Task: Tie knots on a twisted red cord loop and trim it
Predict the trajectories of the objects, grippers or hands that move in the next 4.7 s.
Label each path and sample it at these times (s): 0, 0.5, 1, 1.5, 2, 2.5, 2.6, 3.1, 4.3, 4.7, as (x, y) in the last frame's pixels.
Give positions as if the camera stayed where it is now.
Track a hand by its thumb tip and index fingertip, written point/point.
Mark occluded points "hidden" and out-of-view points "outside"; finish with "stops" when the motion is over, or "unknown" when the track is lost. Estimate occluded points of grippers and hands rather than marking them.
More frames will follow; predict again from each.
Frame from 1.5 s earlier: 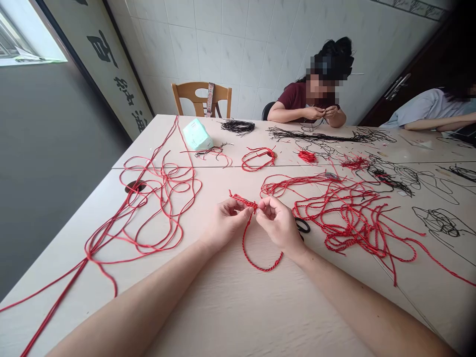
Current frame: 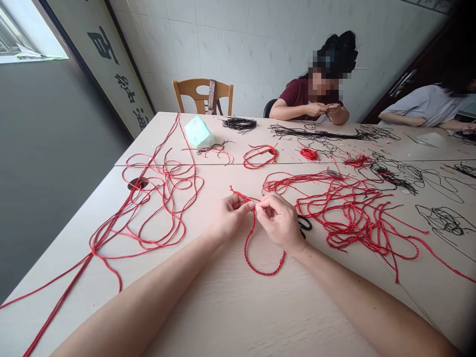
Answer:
left hand: (258, 203)/(250, 210) (262, 210)/(257, 216) (261, 208)/(259, 216) (256, 203)/(255, 208) (253, 206)/(251, 212) (251, 202)/(255, 208) (251, 202)/(254, 208) (254, 202)/(255, 207) (251, 209)/(247, 214) (243, 200)/(253, 205)
right hand: (260, 207)/(262, 213) (262, 201)/(266, 209) (265, 198)/(268, 204) (262, 198)/(261, 201) (261, 207)/(261, 211) (255, 207)/(254, 207) (254, 206)/(254, 206) (256, 203)/(256, 203) (253, 208)/(252, 209) (258, 203)/(255, 202)

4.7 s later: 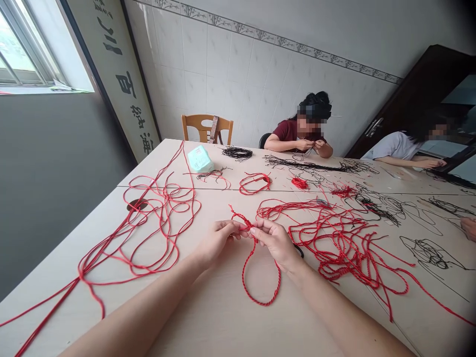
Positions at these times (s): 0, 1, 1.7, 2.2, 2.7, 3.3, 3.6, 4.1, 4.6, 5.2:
left hand: (239, 226)/(248, 231) (247, 231)/(248, 233) (247, 231)/(248, 235) (248, 234)/(246, 237) (250, 232)/(247, 233) (251, 233)/(250, 233) (249, 231)/(251, 231) (247, 232)/(245, 235) (247, 229)/(247, 233) (250, 234)/(250, 238)

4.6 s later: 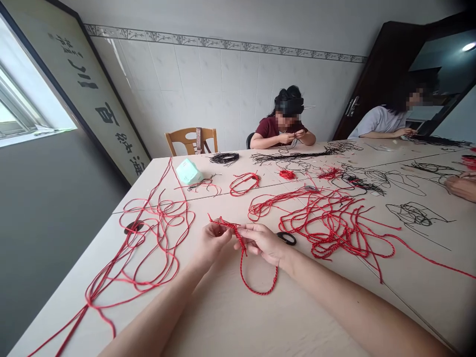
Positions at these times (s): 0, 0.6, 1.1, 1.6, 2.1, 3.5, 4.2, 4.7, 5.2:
right hand: (239, 230)/(233, 233) (241, 229)/(241, 231) (239, 229)/(240, 231) (240, 229)/(238, 226) (242, 229)/(243, 231) (245, 230)/(244, 234) (241, 232)/(241, 234) (240, 228)/(241, 225) (242, 231)/(243, 232)

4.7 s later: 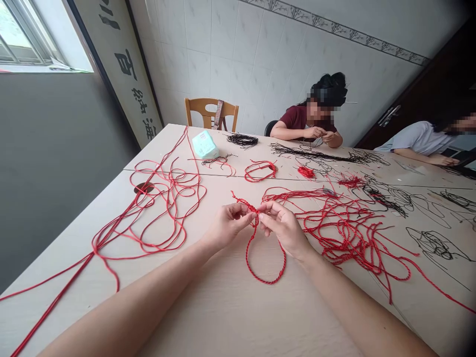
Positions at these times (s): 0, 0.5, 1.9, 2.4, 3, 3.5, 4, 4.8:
left hand: (257, 213)/(253, 221) (260, 217)/(256, 224) (257, 214)/(255, 216) (260, 216)/(258, 219) (258, 214)/(255, 218) (260, 217)/(256, 223) (258, 215)/(253, 222) (250, 223)/(250, 226)
right hand: (260, 214)/(259, 212) (261, 217)/(261, 219) (264, 213)/(262, 213) (262, 215)/(262, 215) (264, 216)/(261, 214) (265, 219)/(263, 221) (261, 215)/(259, 214) (261, 215)/(263, 219)

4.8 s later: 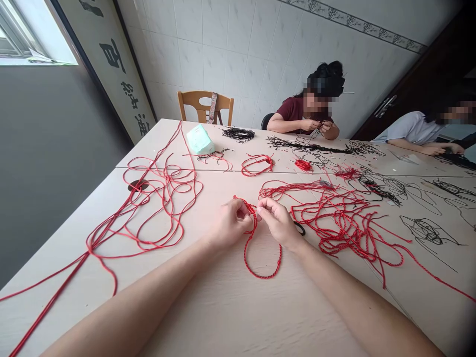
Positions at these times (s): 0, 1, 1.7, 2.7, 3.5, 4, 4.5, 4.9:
twisted red cord loop: (261, 241) (262, 241) (259, 238) (255, 234) (254, 235) (253, 232) (252, 229) (256, 188)
left hand: (247, 217)/(247, 220) (250, 219)/(249, 220) (250, 204)/(248, 215) (241, 198)/(240, 205) (250, 209)/(251, 209) (241, 205)/(242, 210) (244, 206)/(245, 211) (231, 194)/(241, 200)
right hand: (258, 208)/(260, 213) (258, 205)/(257, 208) (248, 212)/(244, 219) (241, 225)/(247, 232) (254, 191)/(254, 198) (236, 186)/(237, 193) (245, 185)/(238, 180) (269, 152)/(267, 162)

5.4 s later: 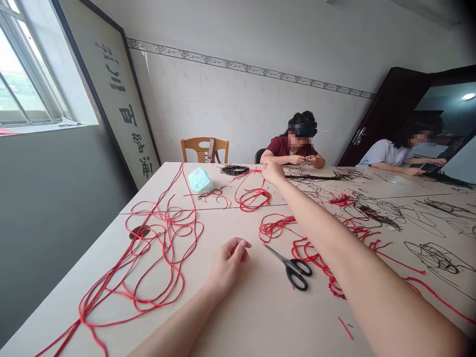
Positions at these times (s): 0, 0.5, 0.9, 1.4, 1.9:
twisted red cord loop: (251, 188) (257, 199) (257, 199) (257, 199) hidden
twisted red cord strand: hidden hidden (317, 248) (457, 35) (265, 186)
left hand: (246, 242)/(252, 250) (250, 244)/(254, 251) (253, 249)/(254, 254) (253, 251)/(255, 256) (242, 245)/(242, 227)
right hand: (263, 166)/(263, 168) (288, 176)/(287, 177) (321, 246)/(320, 247) (453, 52)/(447, 52) (265, 189)/(264, 190)

